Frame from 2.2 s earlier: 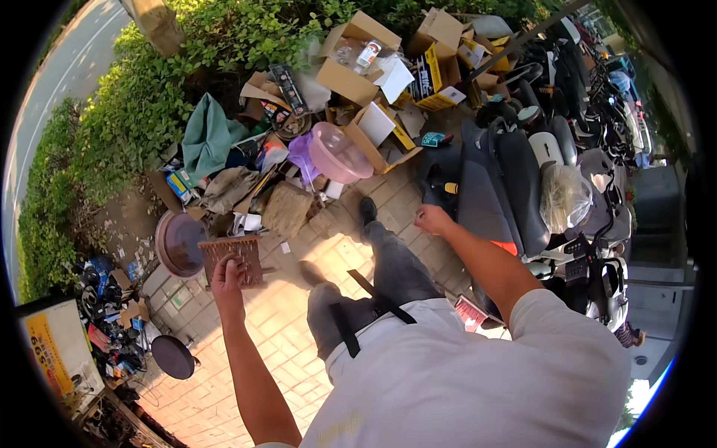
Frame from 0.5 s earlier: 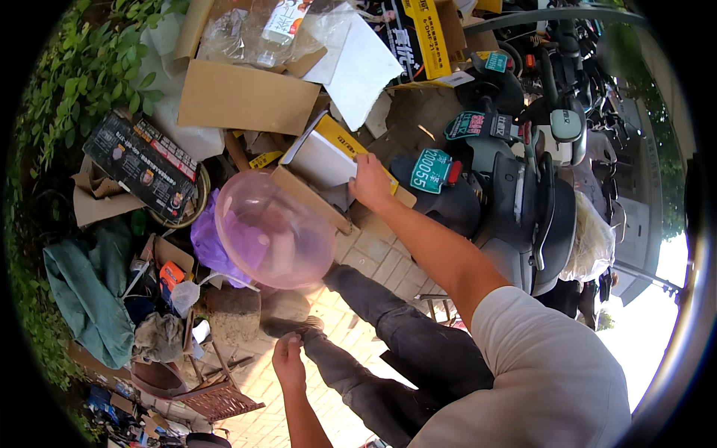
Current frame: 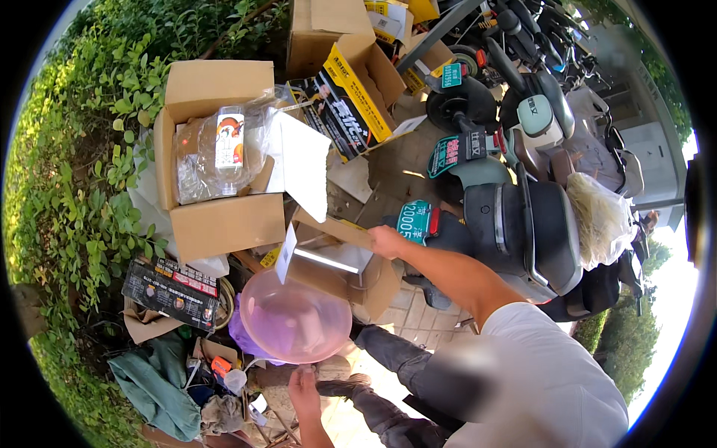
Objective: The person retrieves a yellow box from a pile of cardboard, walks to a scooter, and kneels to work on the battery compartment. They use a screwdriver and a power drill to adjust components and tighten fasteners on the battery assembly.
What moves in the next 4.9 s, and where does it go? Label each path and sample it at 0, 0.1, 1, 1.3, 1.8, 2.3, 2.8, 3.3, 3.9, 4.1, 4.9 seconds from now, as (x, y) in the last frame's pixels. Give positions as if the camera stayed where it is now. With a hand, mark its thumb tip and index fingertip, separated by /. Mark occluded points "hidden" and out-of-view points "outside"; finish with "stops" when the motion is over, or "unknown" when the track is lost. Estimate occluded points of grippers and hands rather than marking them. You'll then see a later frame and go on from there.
yellow and brown cardboard box: (336, 260) (337, 259) (357, 270) (330, 265) (300, 288) (293, 309) (306, 335) (287, 324) (291, 323) (278, 298) (286, 305)
pink plastic basin: (295, 317) (297, 314) (320, 334) stops
yellow cardboard flap: hidden hidden (373, 284) (367, 271) (364, 311) (386, 304) (400, 320) (399, 320) (404, 317) (389, 317) (431, 340)
left hand: (308, 371)/(310, 367) (306, 354)/(305, 350) (295, 241)/(244, 209) (259, 252)/(259, 217) (254, 253)/(253, 242) (242, 297)/(238, 296) (242, 279)/(240, 278) (222, 275)/(224, 274) (207, 296)/(208, 293) (213, 278)/(212, 272) (203, 256)/(200, 254)
right hand: (373, 244)/(371, 239) (378, 251)/(377, 247) (427, 313)/(406, 307) (421, 291)/(403, 268) (320, 312)/(299, 274) (346, 294)/(332, 286) (338, 309)/(338, 283) (360, 319)/(344, 293) (373, 336)/(369, 313) (370, 324)/(374, 310) (401, 320)/(395, 317)

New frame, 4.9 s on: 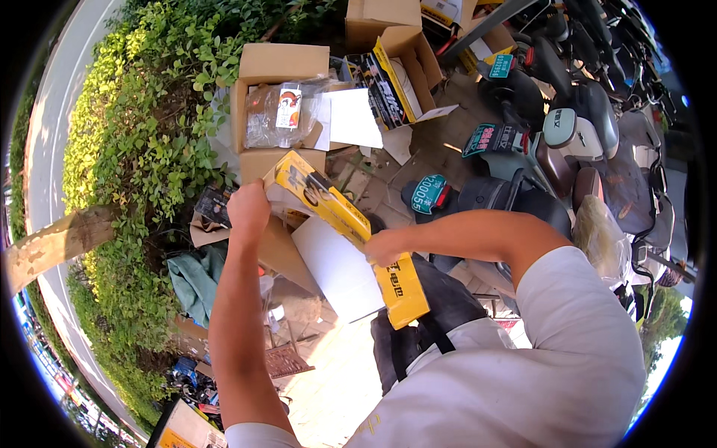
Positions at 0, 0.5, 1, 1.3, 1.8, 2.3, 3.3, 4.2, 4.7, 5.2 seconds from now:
yellow and brown cardboard box: (316, 235) (322, 221) (349, 189) (349, 189) (349, 189) hidden hidden hidden hidden hidden
yellow cardboard flap: (399, 286) (451, 211) (468, 295) (508, 391) (541, 429) (521, 440) (578, 398) (625, 347) (642, 313) (647, 293)
left hand: (259, 195)/(257, 193) (272, 226)/(264, 227) (468, 351)/(460, 293) (460, 425)/(479, 388) (521, 439)/(530, 425) (518, 437)/(519, 433) (582, 394)/(580, 393) (625, 344)/(625, 342) (640, 316)/(640, 315) (650, 286)/(650, 287)
right hand: (381, 263)/(380, 260) (472, 211)/(471, 202) (448, 361)/(468, 320) (464, 424)/(498, 402) (514, 443)/(523, 437) (513, 446)/(517, 443) (580, 397)/(579, 394) (624, 348)/(625, 346) (638, 320)/(639, 317) (650, 291)/(649, 288)

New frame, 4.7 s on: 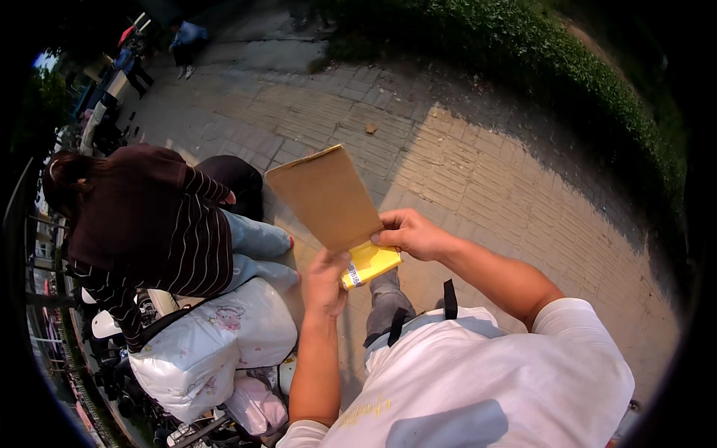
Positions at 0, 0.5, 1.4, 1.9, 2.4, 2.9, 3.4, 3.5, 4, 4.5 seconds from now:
yellow cardboard flap: (334, 213) (303, 107) (196, 58) (162, 58) (149, 59) (137, 70) (129, 80) (125, 84) (124, 91) (123, 96)
left hand: (343, 254)/(348, 242) (280, 106)/(286, 100) (186, 59)/(190, 61) (158, 60)/(158, 64) (149, 63)/(145, 65) (135, 71)/(136, 73) (128, 81)/(127, 81) (125, 84)/(124, 85) (124, 90)/(124, 92) (122, 97)/(123, 98)
right hand: (373, 238)/(362, 235) (300, 76)/(292, 99) (190, 52)/(195, 55) (163, 56)/(161, 52) (151, 57)/(149, 55) (137, 67)/(139, 70) (128, 79)/(130, 81) (124, 81)/(126, 83) (123, 89)/(125, 89) (123, 94)/(125, 94)

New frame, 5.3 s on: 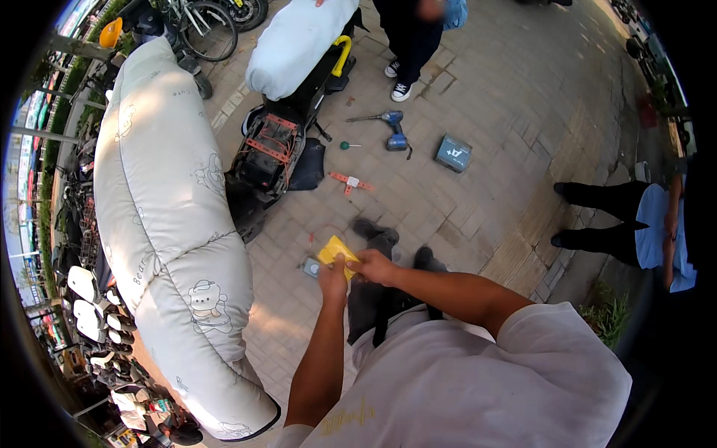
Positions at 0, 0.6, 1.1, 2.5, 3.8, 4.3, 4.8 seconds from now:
yellow cardboard flap: (337, 256) (265, 194) (254, 190) stops
left hand: (339, 254)/(338, 251) (268, 194)/(264, 199) (259, 190)/(254, 193) (264, 191)/(260, 193) (264, 197)/(263, 197) (264, 197)/(257, 193) (263, 196)/(256, 191)
right hand: (346, 264)/(351, 269) (322, 168)/(324, 172) (301, 166)/(301, 170) (247, 182)/(245, 180) stops

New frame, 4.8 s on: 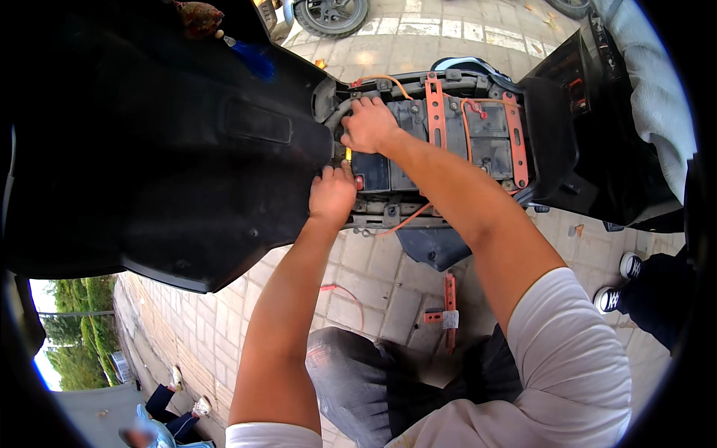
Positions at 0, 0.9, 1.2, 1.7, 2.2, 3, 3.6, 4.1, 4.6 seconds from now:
yellow cardboard flap: (348, 156) (350, 158) (351, 159) (351, 154) (358, 144) hidden hidden hidden (351, 169)
blue cordless power drill: (578, 340) (578, 340) (578, 340) (578, 340) (578, 340) (578, 340) (565, 339) (557, 336) (561, 328)
left hand: (344, 184)/(345, 163) (342, 181)/(341, 180) (342, 180)/(341, 181) (344, 176)/(342, 179) (376, 173)/(357, 167) (350, 146)/(330, 134) (357, 145)/(338, 128) (339, 261)/(331, 235) (368, 253)/(358, 234)
right hand: (348, 139)/(355, 128) (351, 133)/(357, 115) (350, 133)/(363, 113) (351, 127)/(363, 109) (351, 123)/(358, 103) (527, 381)/(524, 379) (548, 339)/(556, 335) (567, 303)/(574, 297) (562, 293)/(570, 287)

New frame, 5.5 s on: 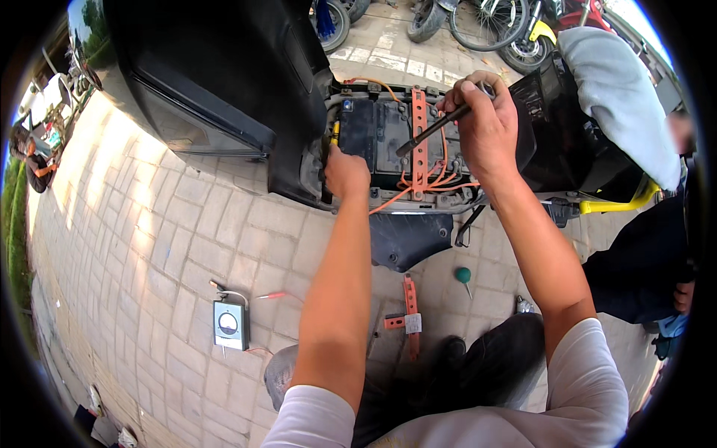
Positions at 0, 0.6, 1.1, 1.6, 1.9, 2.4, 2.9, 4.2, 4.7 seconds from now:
yellow cardboard flap: (335, 133) (332, 144) (330, 139) (327, 148) (330, 159) (330, 159) (333, 141) (336, 141) (330, 148)
long metal socket bit: (435, 127) (327, 121) (324, 113) (330, 123) (334, 134) (336, 125) (339, 116) (331, 125) (323, 127)
left hand: (348, 156)/(334, 147) (351, 161)/(334, 157) (346, 159)/(327, 157) (346, 163)/(330, 157) (360, 182)/(338, 171) (355, 179)/(338, 174) (367, 144)/(349, 157) (358, 148)/(336, 158) (344, 159)/(324, 154)
right hand: (468, 81)/(465, 80) (332, 43)/(329, 60) (326, 42)/(321, 59) (343, 48)/(342, 71) (328, 72)/(327, 94) (328, 75)/(328, 97) (344, 57)/(349, 77) (328, 46)/(327, 62) (320, 39)/(317, 55)

